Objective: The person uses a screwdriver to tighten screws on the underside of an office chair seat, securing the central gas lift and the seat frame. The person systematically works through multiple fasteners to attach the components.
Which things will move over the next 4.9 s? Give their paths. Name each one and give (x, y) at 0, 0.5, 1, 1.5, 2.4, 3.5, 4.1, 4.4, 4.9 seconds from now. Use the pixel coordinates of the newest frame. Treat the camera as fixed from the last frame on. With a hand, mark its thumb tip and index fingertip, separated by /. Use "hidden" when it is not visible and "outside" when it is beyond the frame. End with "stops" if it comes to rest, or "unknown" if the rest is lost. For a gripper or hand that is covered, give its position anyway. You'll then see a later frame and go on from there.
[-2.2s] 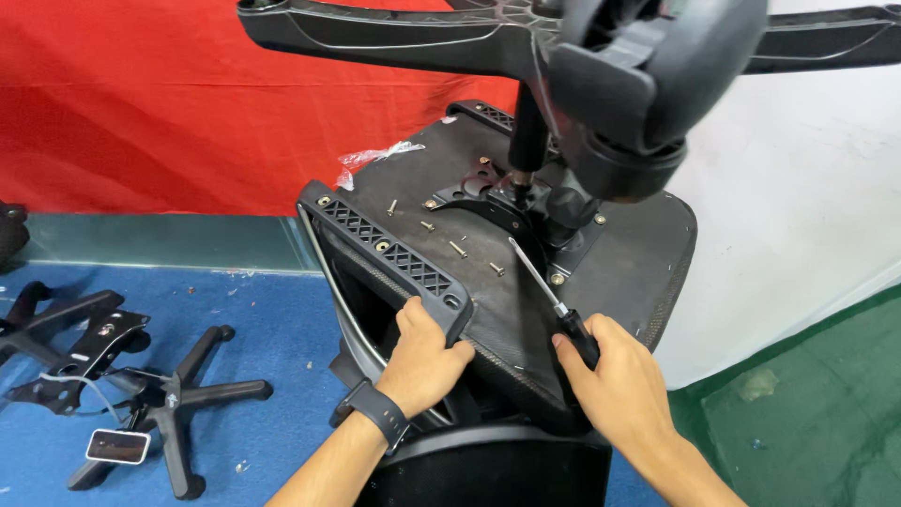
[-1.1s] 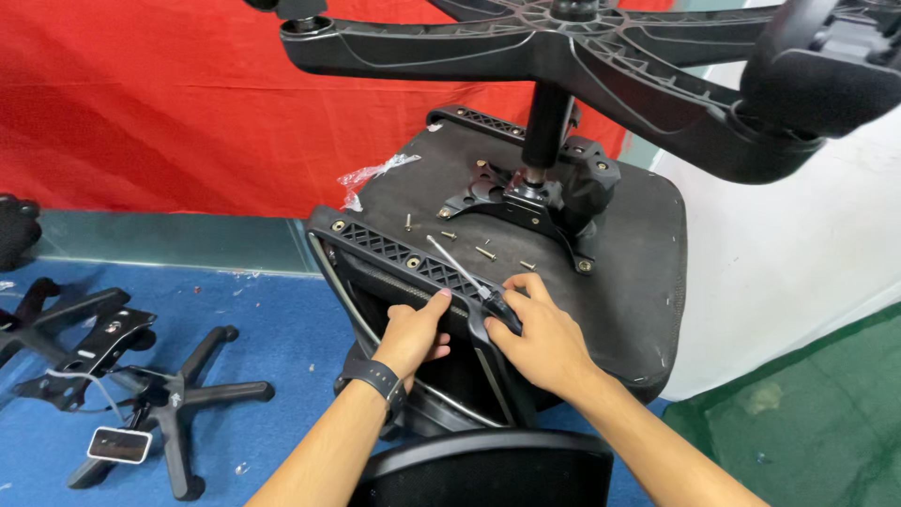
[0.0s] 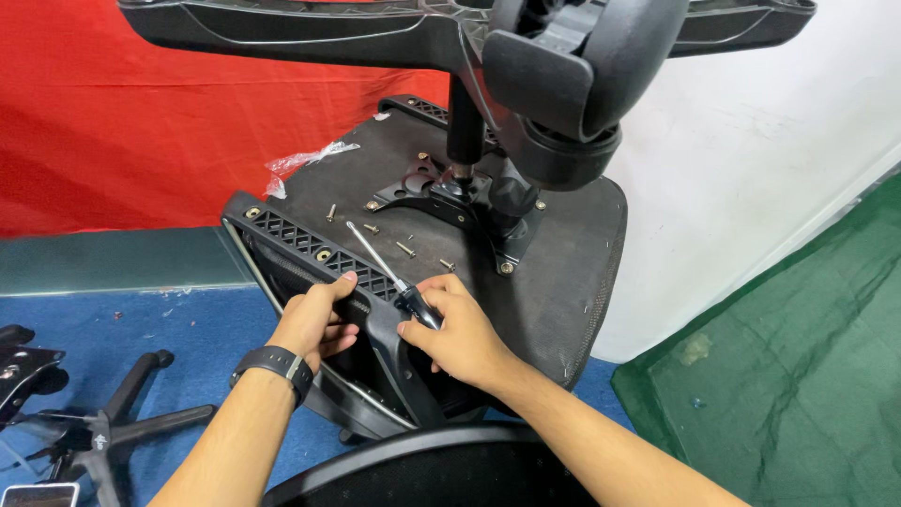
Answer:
black-handled screwdriver: (403, 287) (445, 247) (446, 236) (442, 241) (437, 236) (436, 225) (392, 255) (388, 254) (387, 269)
left hand: (350, 277)/(354, 302) (377, 281)/(404, 296) (377, 286)/(396, 307) (381, 283)/(402, 304) (372, 284)/(397, 287) (387, 298)/(399, 291) (394, 300)/(402, 297) stops
right hand: (399, 328)/(411, 321) (450, 276)/(467, 271) (449, 261)/(465, 256) (449, 261)/(459, 250) (449, 262)/(460, 257) (448, 255)/(461, 250) (414, 286)/(411, 271) (408, 290)/(417, 265) (411, 292)/(408, 277)

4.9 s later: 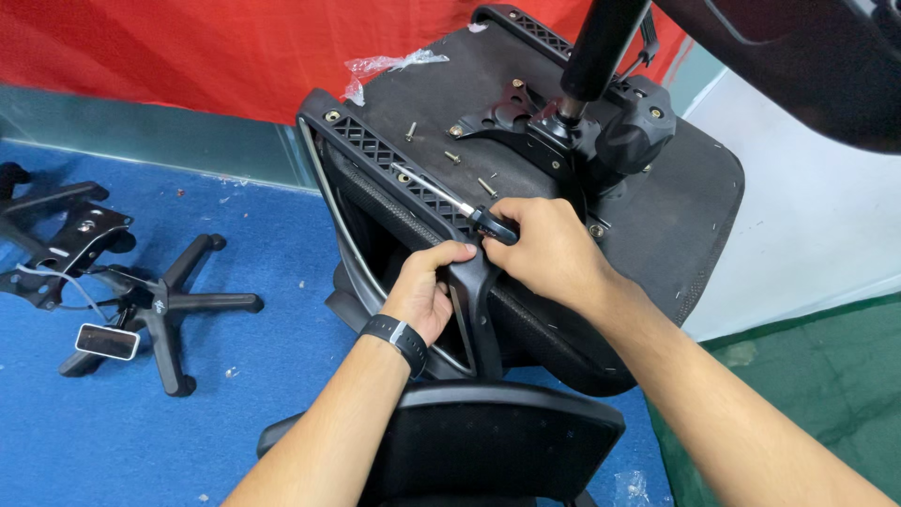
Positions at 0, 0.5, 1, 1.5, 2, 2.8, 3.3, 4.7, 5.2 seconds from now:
black-handled screwdriver: (467, 211) (467, 213) (462, 215) (461, 224) (466, 226) (477, 216) (562, 181) (518, 181) (522, 180)
right hand: (491, 242)/(488, 225) (486, 248)/(493, 230) (483, 249)/(486, 224) (493, 252)/(488, 236) (502, 255)/(495, 237) (501, 235)/(506, 201) (576, 174)/(594, 121) (521, 153)/(526, 113) (532, 118)/(534, 79)

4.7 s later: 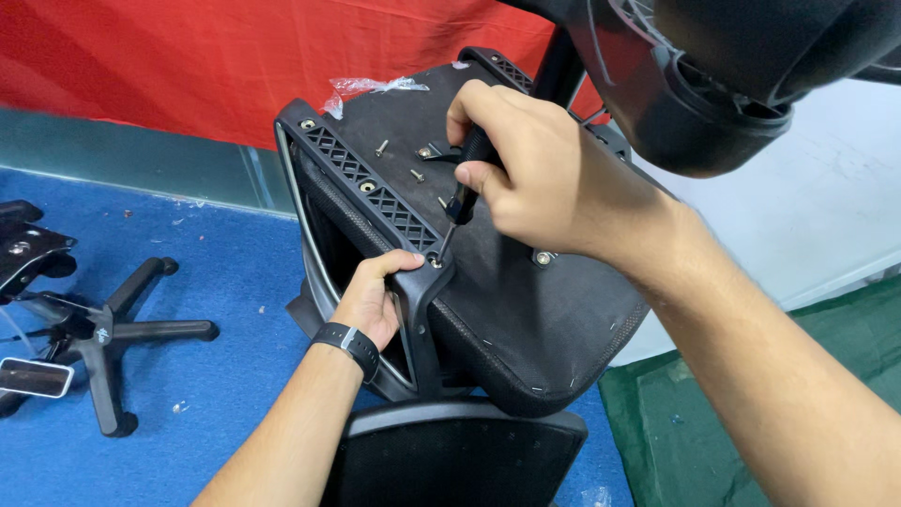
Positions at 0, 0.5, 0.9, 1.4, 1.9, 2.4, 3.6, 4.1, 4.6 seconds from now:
right hand: (467, 173)/(470, 138) (475, 142)/(477, 109) (437, 132)/(463, 116) (438, 133)/(462, 113) (423, 138)/(471, 135) (453, 147)/(479, 124) (440, 144)/(472, 133) (426, 133)/(459, 127) (449, 138)/(471, 139)

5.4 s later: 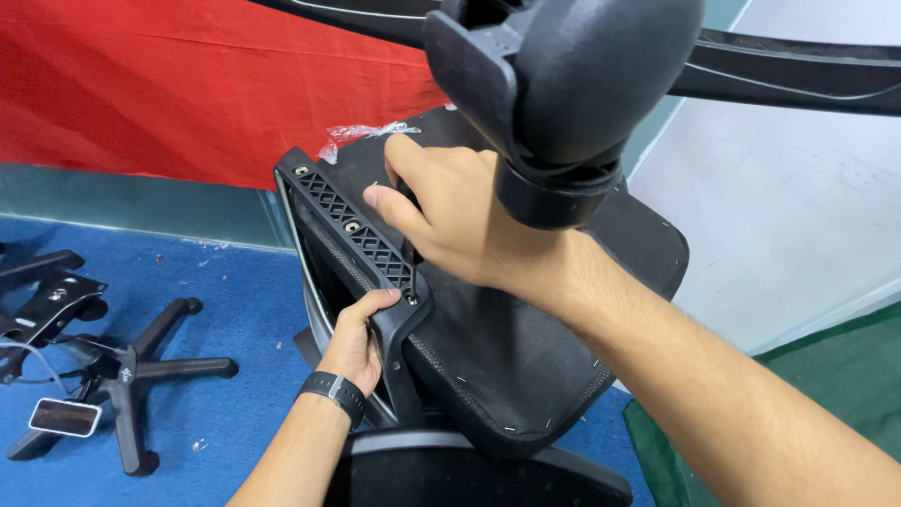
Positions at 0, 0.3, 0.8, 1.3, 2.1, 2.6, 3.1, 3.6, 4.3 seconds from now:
black-handled screwdriver: (412, 251) (409, 247) (420, 248) (432, 244) (434, 248) (442, 243) (478, 243) (406, 256) (393, 257)
black lattice armrest: (349, 234) (342, 237) (348, 241) (347, 247) (340, 243) (342, 246) (346, 250) (354, 257) (383, 271)
metal screw: (412, 299) (402, 298) (408, 300) (413, 303) (406, 297) (576, 271) stops
left hand: (394, 292)/(412, 286) (393, 293)/(409, 291) (404, 295)/(404, 292) (413, 297)/(412, 291) (406, 294)/(415, 294) (377, 278)/(391, 282) (386, 283)/(398, 286) (402, 287)/(414, 289) (355, 272)/(361, 287)
right hand: (383, 195)/(414, 186) (373, 193)/(399, 175) (390, 187)/(412, 176) (416, 192)/(434, 175) (423, 205)/(454, 185) (442, 229)/(464, 182) (527, 252)/(550, 260) (434, 293)/(404, 281) (388, 306)/(414, 257)

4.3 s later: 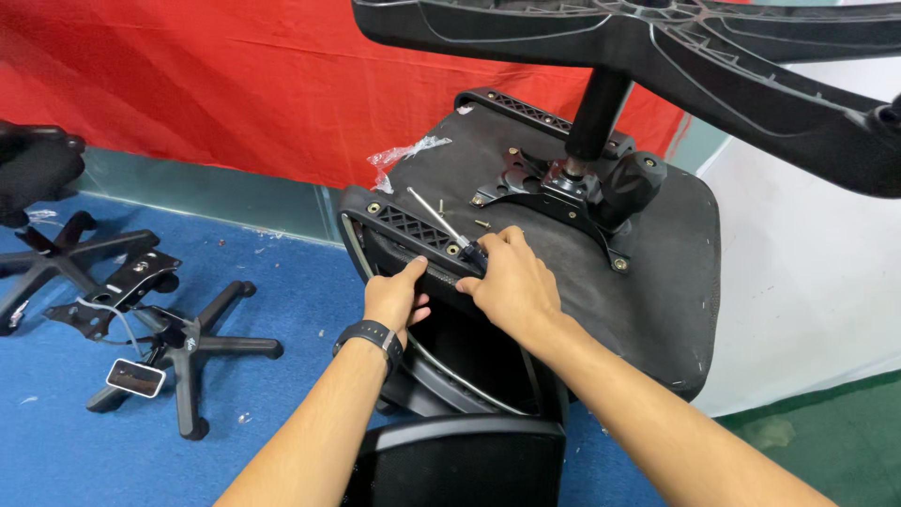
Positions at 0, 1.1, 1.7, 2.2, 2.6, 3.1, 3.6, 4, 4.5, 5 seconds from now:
black-handled screwdriver: (465, 244) (492, 272) (512, 282) (526, 283) (556, 289) (553, 289) (500, 321) (545, 271) (533, 273) (536, 269)
black lattice armrest: (450, 259) (473, 271) (486, 278) (497, 290) (535, 285) (559, 267) (561, 258) (553, 261) (545, 263) (553, 265)
black office chair seat with wheeled base: (556, 225) (564, 228) (565, 224) (561, 213) (564, 200) (553, 188) (549, 181) stops
left hand: (422, 259)/(424, 275) (423, 281)/(415, 296) (374, 226)/(366, 236) (383, 247)/(367, 271) (421, 263)/(414, 281) (450, 265)/(439, 288) (451, 259)/(443, 272) (456, 259)/(450, 273) (452, 262)/(446, 267) (451, 263)/(441, 266)
right hand: (460, 289)/(483, 246) (520, 304)/(520, 265) (541, 309)/(529, 266) (560, 310)/(542, 269) (581, 314)/(569, 254) (560, 317)/(570, 281) (490, 346)/(509, 328) (530, 304)/(551, 248) (523, 307)/(557, 229) (534, 305)/(552, 256)

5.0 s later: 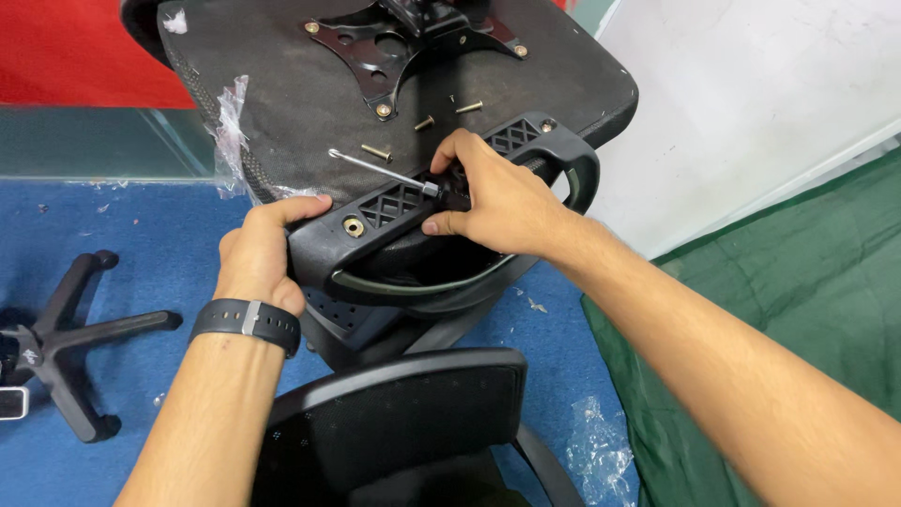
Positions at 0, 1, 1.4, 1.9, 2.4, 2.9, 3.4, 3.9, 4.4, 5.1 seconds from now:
black-handled screwdriver: (431, 189) (391, 199) (433, 181) (557, 140) (554, 146) (545, 151) (547, 159) (550, 154) (486, 155) (475, 182)
black lattice armrest: (450, 180) (459, 186) (456, 190) (467, 182) (460, 171) (447, 167) (447, 176) (453, 174) (449, 177) (445, 203)
black office chair seat with wheeled base: (422, 70) (422, 70) (422, 70) (422, 70) (422, 70) (422, 70) (422, 70) (422, 70) (422, 70) (426, 89)
left hand: (319, 199)/(313, 205) (320, 204)/(311, 215) (317, 209)/(318, 222) (312, 212)/(323, 233) (316, 194)/(330, 202) (295, 182)/(306, 191) (296, 201)/(306, 214) (305, 199)/(315, 224) (312, 200)/(322, 223) (300, 211)/(307, 225)
right hand: (434, 234)/(449, 169) (407, 247)/(392, 182) (449, 226)/(443, 154) (549, 176)/(586, 129) (553, 174)/(574, 124) (561, 170)/(572, 133) (560, 181)/(572, 133) (547, 188)/(573, 120) (498, 200)/(484, 119) (491, 232)/(485, 150)

